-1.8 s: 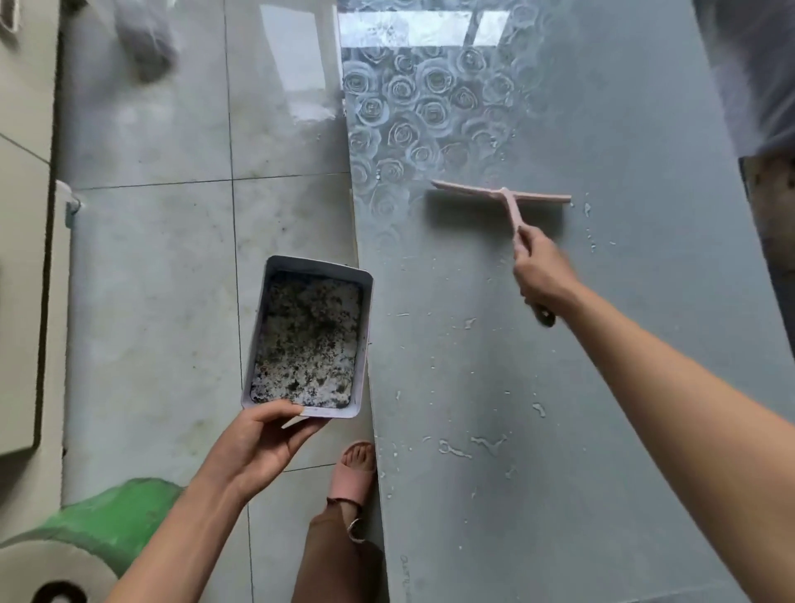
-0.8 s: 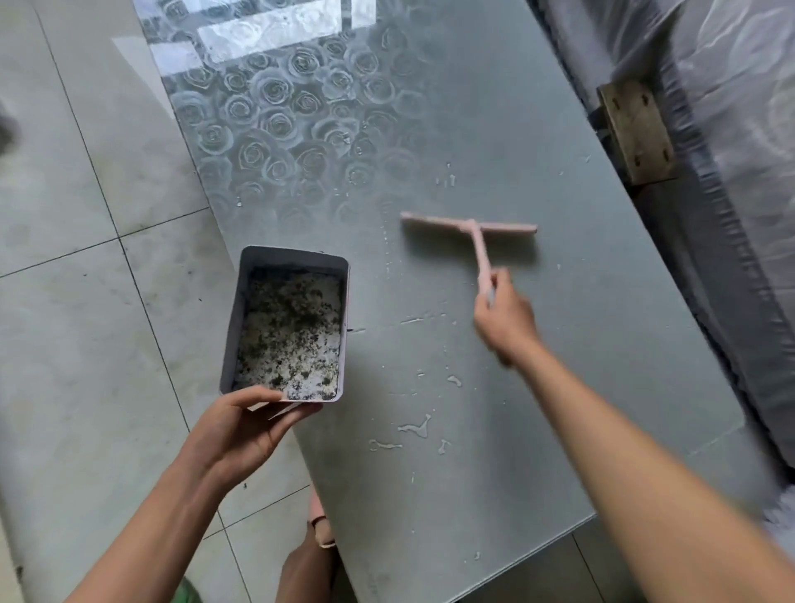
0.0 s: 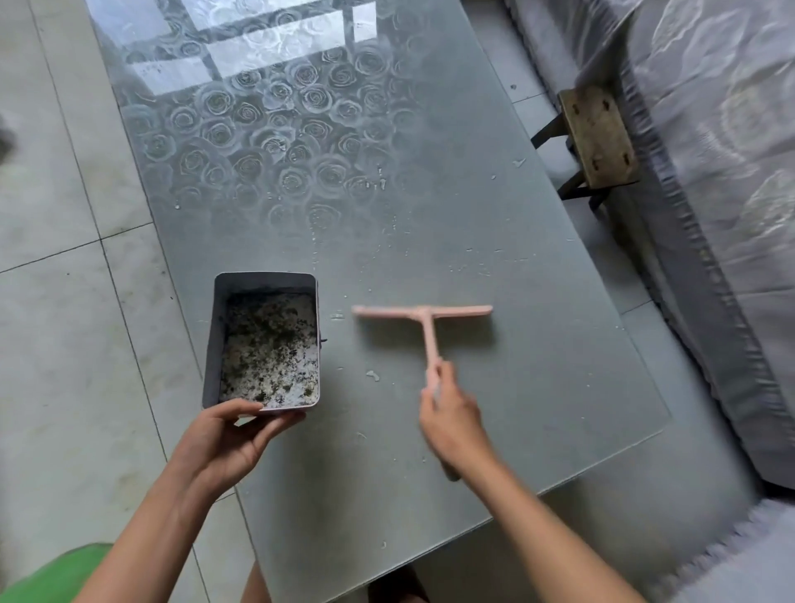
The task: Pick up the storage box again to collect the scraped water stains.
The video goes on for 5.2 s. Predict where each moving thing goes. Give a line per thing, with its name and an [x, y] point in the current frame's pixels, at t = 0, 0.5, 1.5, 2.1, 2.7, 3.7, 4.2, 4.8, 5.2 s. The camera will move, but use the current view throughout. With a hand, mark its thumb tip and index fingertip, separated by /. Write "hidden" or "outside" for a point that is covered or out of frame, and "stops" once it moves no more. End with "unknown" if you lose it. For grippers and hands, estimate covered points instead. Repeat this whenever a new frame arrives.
pink squeegee with grey grip: [429, 328] [612, 364] [522, 330] [426, 306] [351, 315] [339, 312] [252, 303] [219, 292] [192, 300]
dirty rectangular storage box: [263, 342] [336, 330] [367, 307] [301, 316] [194, 351] [146, 363] [158, 353] [157, 354] [158, 360]
left hand: [269, 414]/[290, 397] [342, 399]/[352, 384] [371, 369]/[380, 354] [311, 380]/[323, 366] [206, 418]/[221, 398] [164, 416]/[155, 410] [179, 406]/[166, 401] [183, 406]/[164, 403] [185, 414]/[170, 409]
right hand: [434, 389]/[436, 366] [699, 430]/[691, 414] [574, 336]/[573, 343] [467, 301]/[472, 305] [388, 303]/[402, 308] [373, 298]/[388, 304] [291, 287]/[316, 290] [246, 278]/[278, 280] [236, 297]/[255, 298]

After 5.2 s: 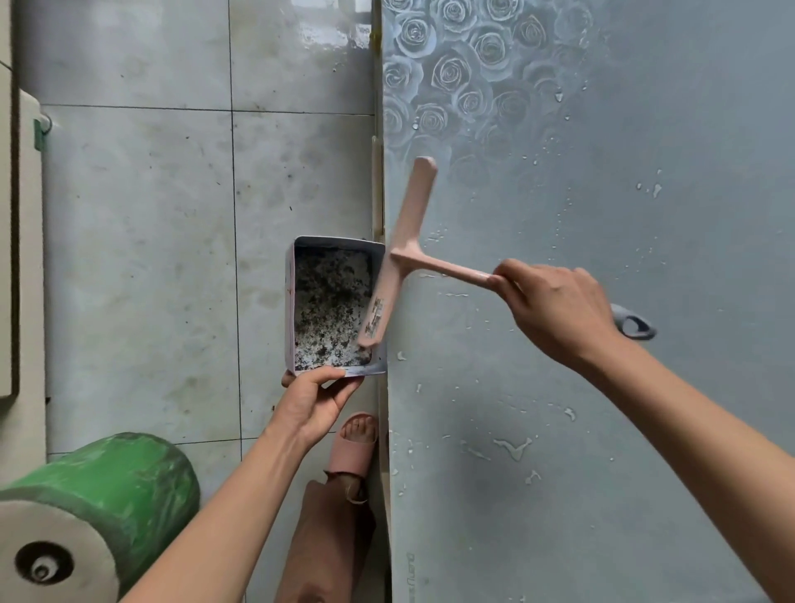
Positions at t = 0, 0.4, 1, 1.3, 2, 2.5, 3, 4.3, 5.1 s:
pink squeegee with grey grip: [430, 262] [523, 370] [467, 317] [459, 275] [515, 300] [645, 448] [576, 437] [401, 415] [760, 436]
dirty rectangular storage box: [335, 306] [336, 335] [338, 334] [337, 300] [336, 311] [342, 426] [336, 428] [332, 429] [466, 529]
left hand: [345, 377]/[345, 374] [345, 404]/[342, 398] [345, 401]/[346, 403] [343, 369]/[347, 366] [339, 379]/[340, 374] [342, 487]/[351, 506] [345, 501]/[340, 476] [339, 496]/[342, 483] outside
right hand: [501, 285]/[510, 290] [578, 393]/[571, 379] [517, 331]/[514, 322] [522, 286]/[518, 280] [600, 337]/[580, 316] [726, 487]/[702, 465] [626, 461]/[609, 439] [451, 439]/[448, 419] [782, 541]/[773, 478]

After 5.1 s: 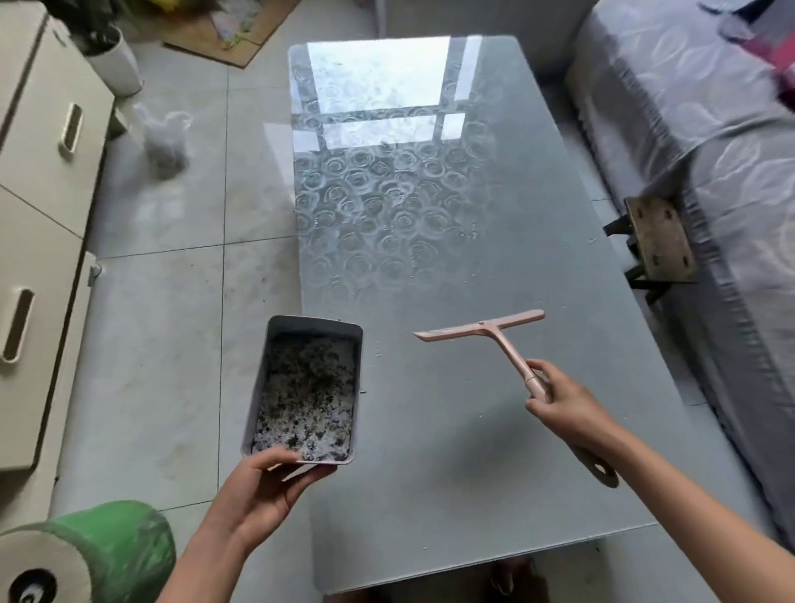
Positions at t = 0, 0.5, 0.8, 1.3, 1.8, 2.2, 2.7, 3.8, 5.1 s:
pink squeegee with grey grip: [499, 337] [646, 393] [709, 475] [627, 368] [695, 450] [719, 507] [671, 434] [617, 351] [505, 322]
dirty rectangular storage box: [304, 390] [474, 382] [519, 380] [529, 357] [519, 355] [527, 365] [539, 362] [491, 355] [427, 372]
left hand: [302, 465]/[295, 454] [490, 451]/[487, 435] [541, 441]/[535, 428] [549, 411]/[537, 396] [538, 410]/[527, 395] [543, 420]/[534, 408] [545, 417]/[541, 407] [513, 411]/[503, 398] [457, 419]/[454, 406]
right hand: [528, 399]/[520, 364] [720, 465]/[698, 428] [790, 546]/[762, 495] [684, 425]/[666, 391] [757, 511]/[741, 466] [784, 594]/[760, 545] [719, 508]/[709, 476] [673, 386]/[657, 375] [560, 317]/[550, 317]

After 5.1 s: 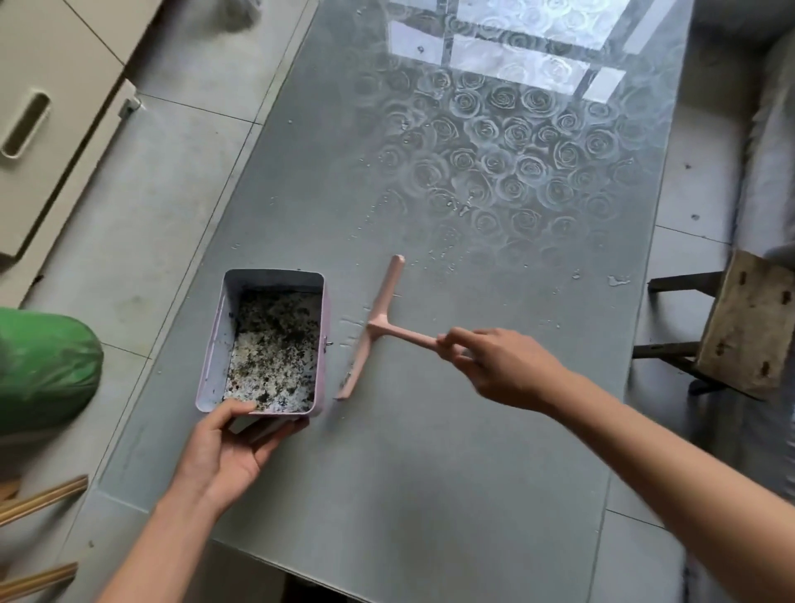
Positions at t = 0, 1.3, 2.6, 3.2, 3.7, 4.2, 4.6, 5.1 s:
pink squeegee with grey grip: [395, 331] [313, 311] [145, 265] [5, 194] outside outside outside outside
dirty rectangular storage box: [265, 343] [52, 257] [111, 267] outside outside outside outside outside
left hand: [261, 412]/[277, 395] [77, 334]/[106, 319] [141, 330]/[141, 321] outside/[6, 325] outside outside outside outside
right hand: [464, 359]/[458, 352] [372, 348]/[345, 333] [185, 282]/[179, 271] [41, 249]/[48, 232] outside outside outside outside

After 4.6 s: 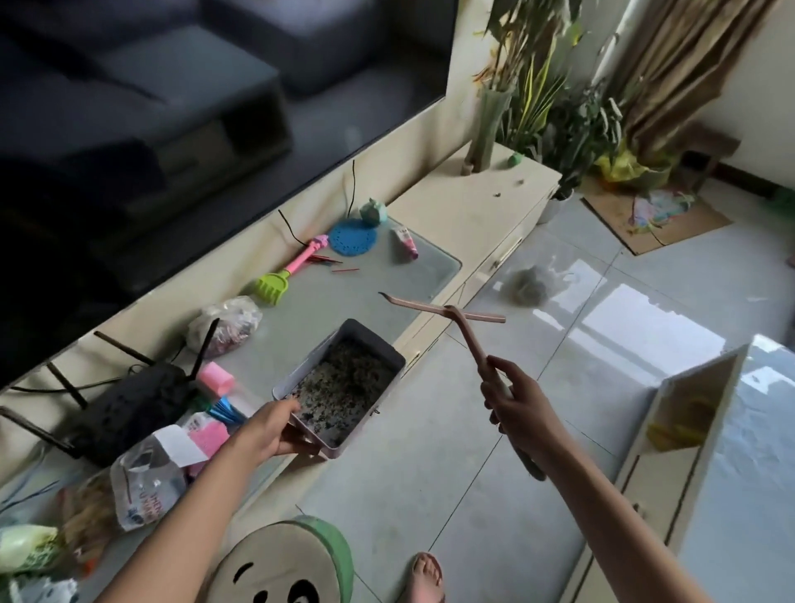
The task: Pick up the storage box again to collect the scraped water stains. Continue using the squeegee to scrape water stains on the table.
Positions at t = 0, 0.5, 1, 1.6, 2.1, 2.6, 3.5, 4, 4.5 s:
pink squeegee with grey grip: [462, 323] [407, 269] [395, 262] [421, 241] [608, 238] outside outside outside outside
dirty rectangular storage box: [339, 387] [328, 306] [331, 310] [334, 288] [372, 266] hidden hidden hidden hidden
left hand: [297, 412]/[302, 417] [294, 337]/[304, 336] [300, 334]/[301, 337] [324, 308]/[307, 302] [529, 264]/[540, 263] [784, 300]/outside outside [744, 324]/[756, 315] [740, 325]/[747, 337]
right hand: [483, 383]/[477, 360] [423, 307]/[419, 294] [406, 294]/[404, 284] [438, 284]/[436, 268] [617, 286]/[624, 274] outside outside outside outside

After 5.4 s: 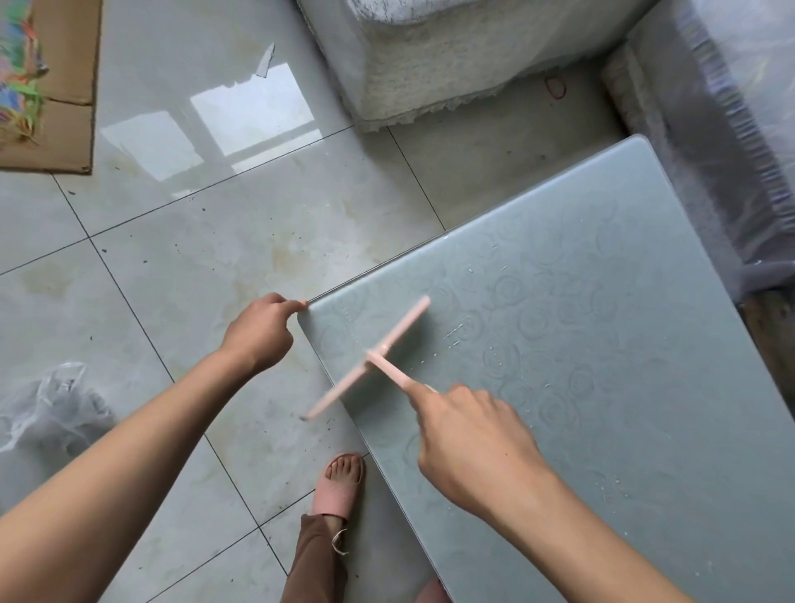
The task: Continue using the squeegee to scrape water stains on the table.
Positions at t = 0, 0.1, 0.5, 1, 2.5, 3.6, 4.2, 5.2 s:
pink squeegee with grey grip: [386, 368] [343, 335] [432, 389] [490, 453] [402, 332] [440, 349] [461, 388] [430, 319]
left hand: [265, 322]/[302, 299] [263, 322]/[302, 298] [283, 337]/[298, 288] [300, 372]/[323, 327] [363, 325]/[370, 313] [403, 347]/[403, 335] [412, 387]/[413, 370] [389, 306]/[388, 296]
right hand: [417, 395]/[393, 360] [390, 371]/[368, 340] [484, 430]/[457, 394] [524, 481]/[492, 436] [452, 415]/[447, 380] [501, 428]/[492, 394] [526, 471]/[515, 427] [485, 387]/[475, 366]

